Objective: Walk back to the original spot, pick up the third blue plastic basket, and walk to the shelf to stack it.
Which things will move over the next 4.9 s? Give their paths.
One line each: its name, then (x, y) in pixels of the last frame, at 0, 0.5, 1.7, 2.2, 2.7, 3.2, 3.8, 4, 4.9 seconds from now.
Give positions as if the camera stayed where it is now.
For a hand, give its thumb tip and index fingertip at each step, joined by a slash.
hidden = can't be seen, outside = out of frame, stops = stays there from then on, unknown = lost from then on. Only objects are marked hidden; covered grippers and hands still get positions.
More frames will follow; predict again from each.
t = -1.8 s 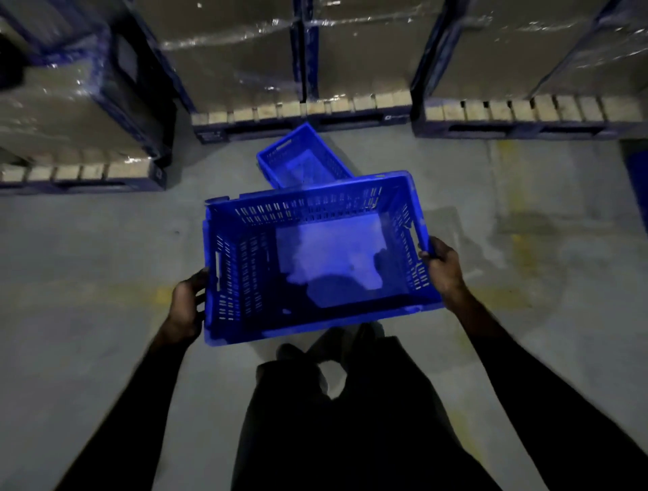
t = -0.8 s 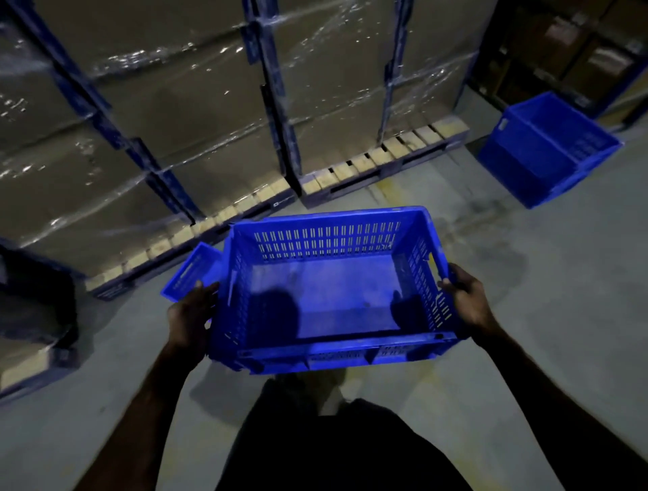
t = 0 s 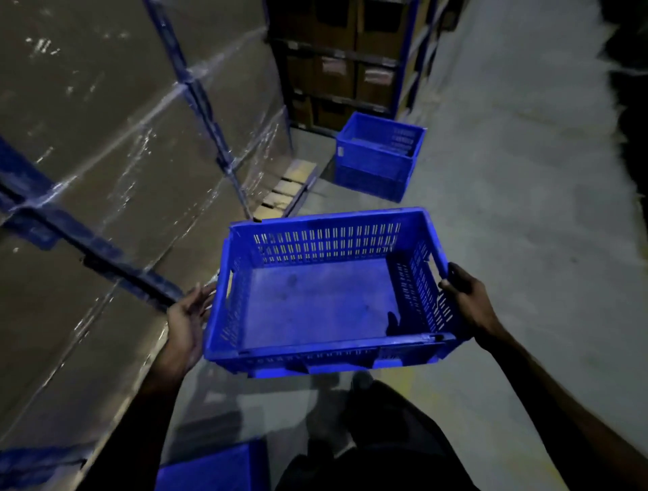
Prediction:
blue plastic basket with solid bottom: (330, 294) (358, 189) (373, 82) (382, 78) (380, 94) (378, 104) (380, 101) (379, 102) (384, 106)
left hand: (205, 283)/(219, 286) (267, 165)/(278, 175) (325, 56)/(330, 61) (342, 57)/(348, 59) (344, 77)/(348, 81) (341, 94)/(347, 94) (345, 91)/(347, 93) (338, 97)/(338, 98) (338, 115)/(336, 113)
right hand: (444, 281)/(438, 267) (450, 190)/(443, 178) (435, 95)/(433, 94) (433, 94)/(436, 92) (420, 110)/(426, 110) (413, 123)/(418, 123) (409, 121)/(414, 125) (407, 124)/(404, 134) (422, 123)/(418, 126)

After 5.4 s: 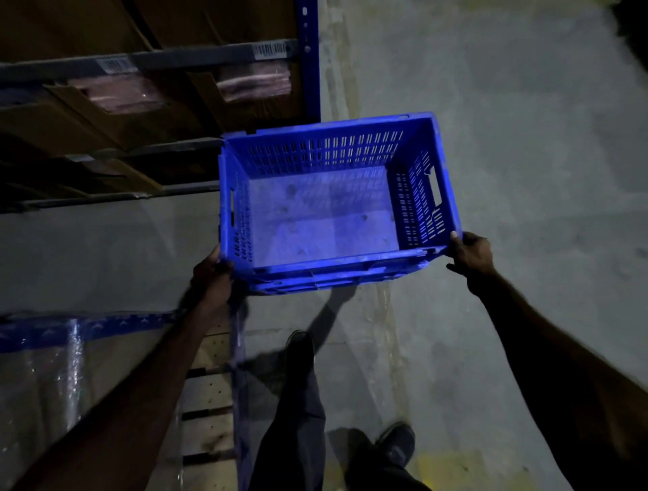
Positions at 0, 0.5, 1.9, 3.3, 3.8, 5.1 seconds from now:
blue plastic basket with solid bottom: (334, 205) (333, 205) (332, 207) (334, 194) (333, 184) (337, 199)
left hand: (230, 265)/(233, 244) (232, 277)/(224, 256) (229, 270)/(217, 254) (334, 138)/(318, 134) (330, 128)/(314, 136) (246, 233)/(216, 203)
right hand: (450, 229)/(446, 239) (450, 234)/(448, 247) (454, 236)/(447, 246) (314, 253)/(332, 253) (312, 254)/(336, 256) (430, 205)/(438, 214)

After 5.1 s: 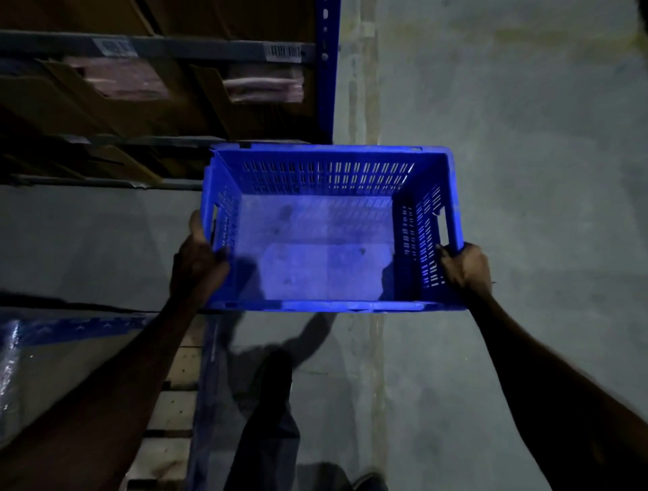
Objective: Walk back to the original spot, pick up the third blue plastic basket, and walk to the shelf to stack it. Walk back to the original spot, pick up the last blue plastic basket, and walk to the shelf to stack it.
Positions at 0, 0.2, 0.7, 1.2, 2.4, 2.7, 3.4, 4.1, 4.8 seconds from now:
left hand: (225, 251)/(196, 213) (225, 256)/(199, 215) (215, 249)/(196, 212) (223, 276)/(193, 231) outside unknown
right hand: (437, 247)/(446, 259) (437, 244)/(446, 258) (436, 242)/(447, 259) (450, 288)/(474, 286) unknown

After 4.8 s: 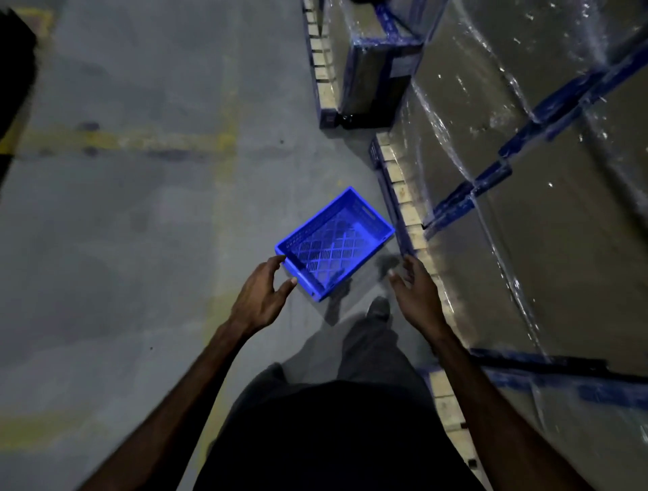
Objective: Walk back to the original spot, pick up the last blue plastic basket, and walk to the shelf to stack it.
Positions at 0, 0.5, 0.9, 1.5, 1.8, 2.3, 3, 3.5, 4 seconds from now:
blue plastic basket with lattice bottom: (334, 244) (334, 244) (334, 244) (334, 244) (337, 236) (323, 201) (268, 196) (240, 239) (275, 355)
left hand: (295, 277)/(282, 256) (324, 217)/(307, 213) (318, 232)/(306, 234) (310, 261)/(300, 269) (299, 256)/(297, 251) (264, 227)/(261, 218) (176, 267)/(170, 251) (207, 368)/(177, 360) outside
right hand: (391, 272)/(399, 259) (398, 182)/(399, 175) (373, 191)/(374, 190) (370, 216)/(370, 213) (375, 205)/(373, 201) (396, 169)/(388, 161) (348, 123)/(337, 118) (277, 129)/(266, 134) (223, 217)/(204, 223)

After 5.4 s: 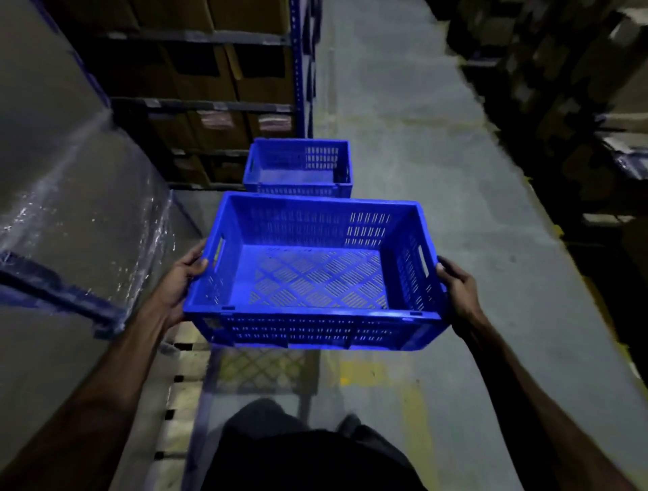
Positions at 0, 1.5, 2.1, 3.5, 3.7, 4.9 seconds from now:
blue plastic basket with lattice bottom: (318, 273) (300, 114) (298, 118) (296, 123) stops
left hand: (212, 266)/(219, 243) (236, 110)/(237, 100) (244, 119)/(245, 108) (238, 142)/(234, 142) (238, 145)/(234, 145) (239, 150)/(235, 151)
right hand: (436, 268)/(436, 259) (368, 117)/(368, 122) (352, 134)/(354, 135) (349, 147)/(352, 155) (349, 145)/(350, 150) (352, 147)/(353, 154)

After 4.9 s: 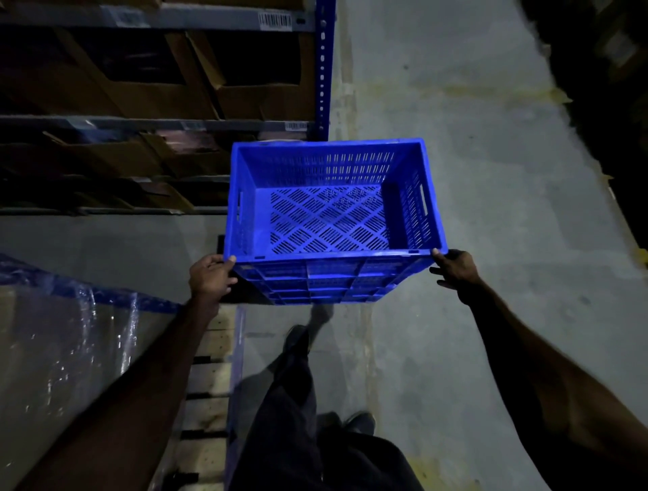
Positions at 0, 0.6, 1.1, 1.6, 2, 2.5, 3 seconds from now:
left hand: (233, 257)/(228, 264) (232, 256)/(228, 260) (231, 255)/(227, 258) (232, 258)/(228, 261) (231, 259)/(228, 261) (236, 253)/(230, 253) (232, 246)/(224, 246)

